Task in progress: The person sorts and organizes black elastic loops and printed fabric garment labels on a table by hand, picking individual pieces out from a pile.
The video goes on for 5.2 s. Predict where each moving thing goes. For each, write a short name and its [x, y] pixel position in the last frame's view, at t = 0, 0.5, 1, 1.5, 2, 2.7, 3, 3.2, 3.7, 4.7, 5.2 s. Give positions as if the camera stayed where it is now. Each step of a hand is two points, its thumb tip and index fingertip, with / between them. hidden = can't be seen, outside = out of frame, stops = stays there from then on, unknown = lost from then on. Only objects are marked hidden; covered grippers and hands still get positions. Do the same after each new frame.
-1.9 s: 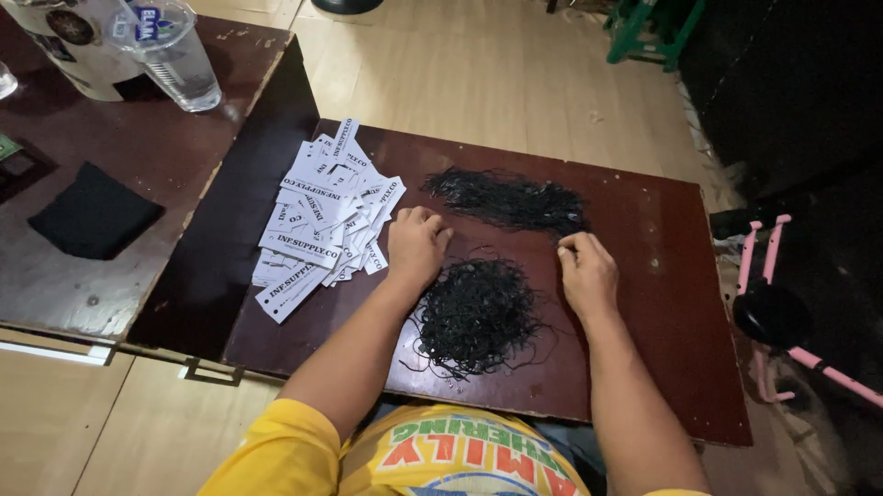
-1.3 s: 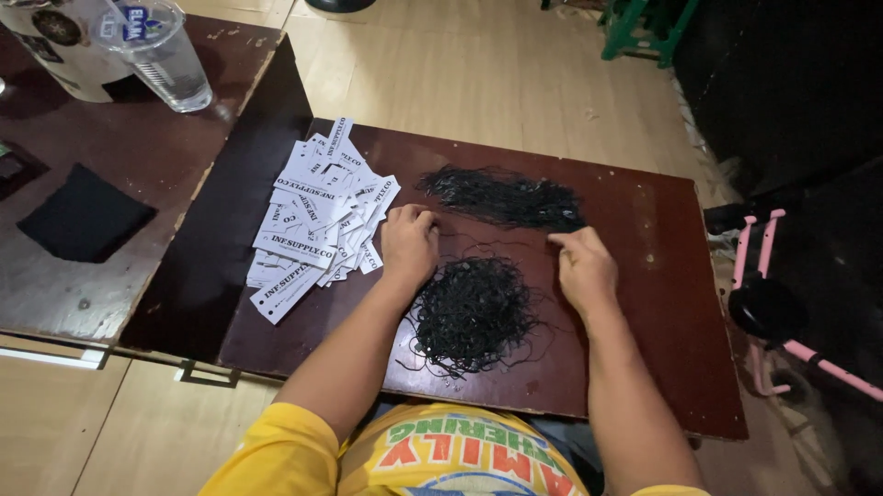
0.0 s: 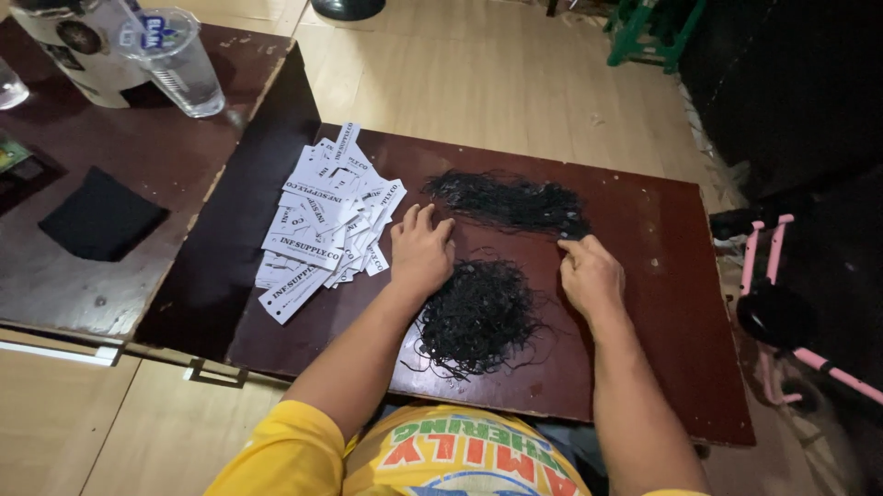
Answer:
black elastic loop: hidden hidden hidden [506, 271] [504, 269] [503, 265] [515, 263] [523, 258] [537, 255] [507, 241] [503, 245]
left hand: [450, 244]/[450, 224] [462, 244]/[463, 231] [488, 276]/[469, 266] [486, 270]/[467, 267] [486, 264]/[470, 264] [485, 260]/[483, 254] [513, 273]/[514, 232] [529, 286]/[533, 248] [516, 259]/[520, 259] [450, 239]/[442, 232] [442, 243]/[440, 242]
right hand: [569, 262]/[559, 248] [546, 269]/[539, 257] [526, 290]/[524, 286] [534, 275]/[531, 275] [529, 272]/[522, 268] [530, 269]/[519, 262] [531, 263]/[521, 255] [532, 260]/[525, 256] [562, 247]/[559, 242] [561, 258]/[561, 252] [570, 265]/[560, 261]

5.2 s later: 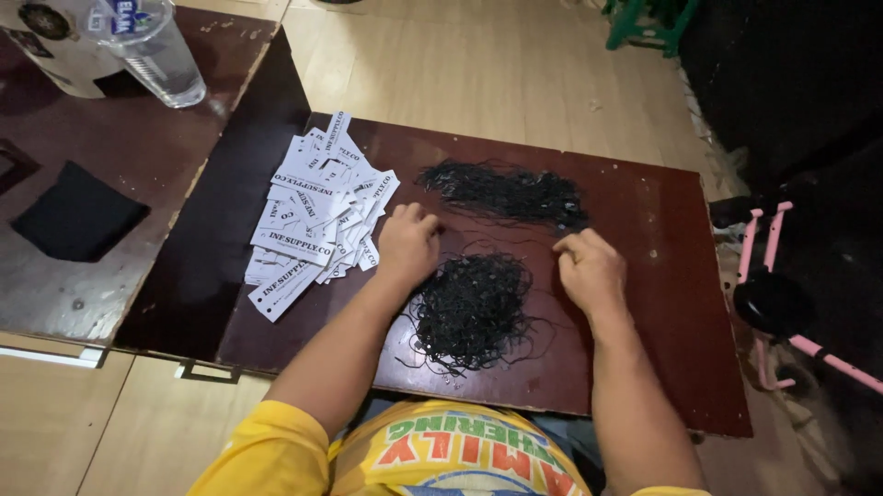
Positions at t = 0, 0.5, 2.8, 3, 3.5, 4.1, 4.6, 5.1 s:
left hand: [436, 234]/[433, 233] [449, 241]/[443, 223] [468, 230]/[472, 216] [459, 218]/[465, 208] [468, 266]/[459, 259] [484, 255]/[483, 250] [500, 274]/[497, 241] [495, 276]/[489, 274]

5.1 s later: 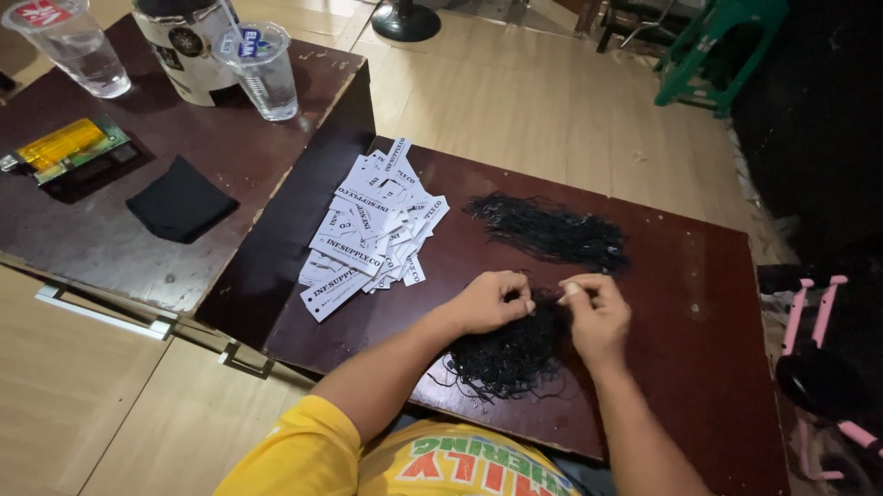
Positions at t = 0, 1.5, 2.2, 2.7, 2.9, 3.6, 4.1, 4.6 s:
black elastic loop: [548, 295] [566, 268] [548, 264] [561, 280] [548, 265] [543, 262] [536, 260] [536, 257]
left hand: [535, 306]/[529, 304] [499, 265]/[508, 236] [494, 249]/[492, 247] [516, 279]/[508, 279] [497, 255]/[497, 254] [488, 244]/[486, 243] [478, 248]/[472, 242] [465, 242]/[470, 236]
right hand: [572, 283]/[569, 285] [627, 274]/[624, 275] [611, 277]/[612, 273] [612, 278]/[611, 274] [605, 280]/[604, 275] [599, 282]/[599, 277] [596, 284]/[598, 279] [610, 285]/[607, 276]

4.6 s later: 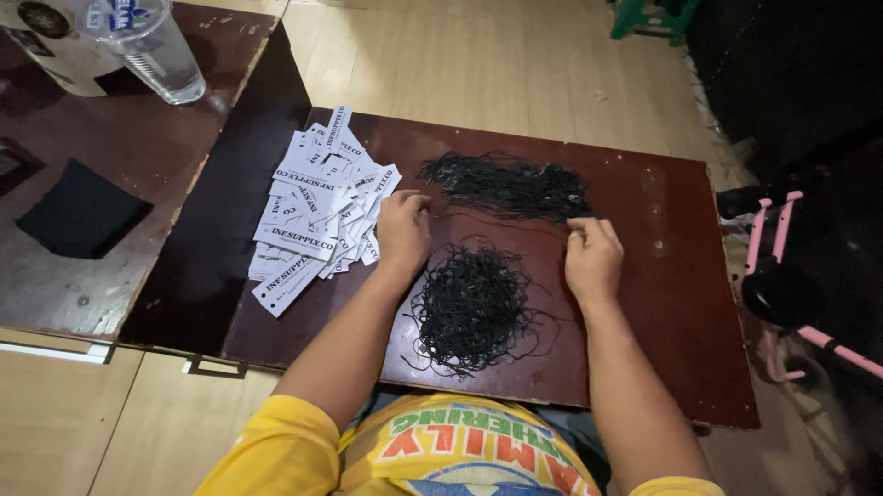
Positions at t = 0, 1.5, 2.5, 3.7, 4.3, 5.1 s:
left hand: [424, 212]/[428, 205] [461, 228]/[467, 213] [490, 263]/[489, 255] [492, 265]/[479, 263] [490, 256]/[481, 255] [497, 268]/[485, 265]
right hand: [575, 236]/[571, 227] [541, 246]/[530, 232] [498, 272]/[492, 247] [507, 265]/[503, 258] [511, 259]/[511, 257] [511, 266]/[508, 259]

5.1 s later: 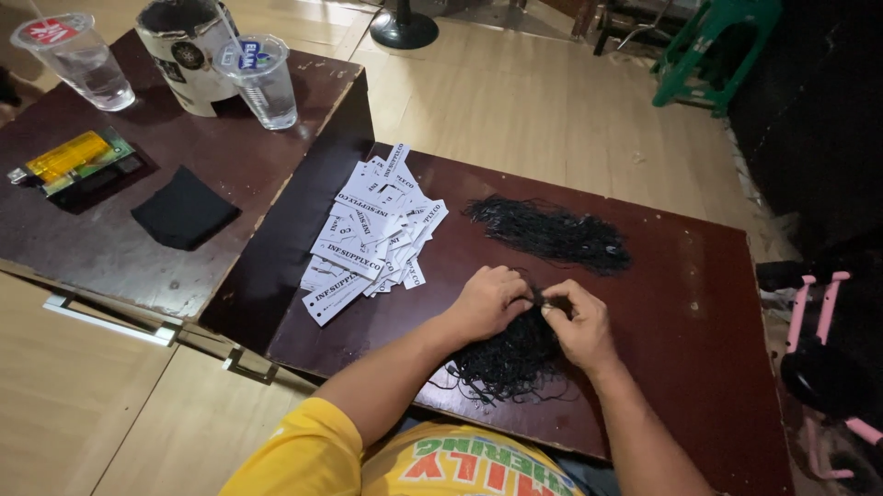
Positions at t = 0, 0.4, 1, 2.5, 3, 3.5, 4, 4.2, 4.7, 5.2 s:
black elastic loop: [537, 299] [547, 298] [542, 296] [551, 298] [562, 292] [568, 287] [573, 286] [562, 270] [554, 285] [537, 265]
left hand: [534, 306]/[522, 301] [536, 307]/[524, 290] [533, 297]/[533, 300] [551, 316]/[557, 277] [535, 290]/[537, 290] [534, 297]/[538, 275] [544, 285]/[549, 291] [513, 256]/[519, 260] [523, 281]/[522, 284] [485, 252]/[477, 250]
right hand: [547, 305]/[545, 298] [566, 291]/[564, 289] [555, 296]/[555, 291] [553, 298]/[553, 296] [589, 281]/[589, 278] [603, 280]/[604, 277] [602, 277]/[604, 276] [616, 277]/[618, 274] [589, 284]/[591, 279] [596, 285]/[599, 278]

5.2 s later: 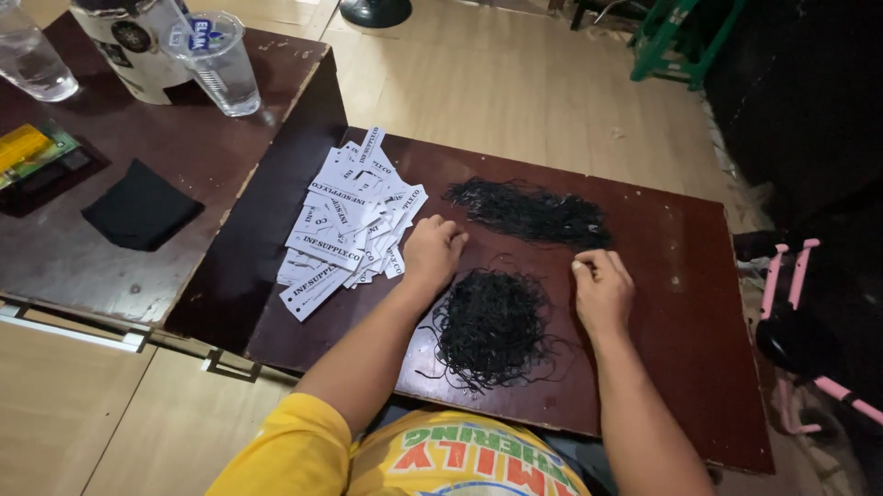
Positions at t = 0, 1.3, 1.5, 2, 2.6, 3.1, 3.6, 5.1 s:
left hand: [466, 237]/[457, 235] [466, 255]/[465, 249] [459, 249]/[456, 243] [462, 254]/[466, 241] [488, 253]/[493, 236] [492, 256]/[496, 238] [491, 257]/[494, 247] [490, 279]/[500, 264]
right hand: [577, 265]/[580, 259] [584, 276]/[575, 267] [591, 275]/[581, 264] [582, 277]/[574, 270] [573, 270]/[564, 260] [562, 272]/[552, 256] [540, 279]/[531, 267] [544, 284]/[540, 282]

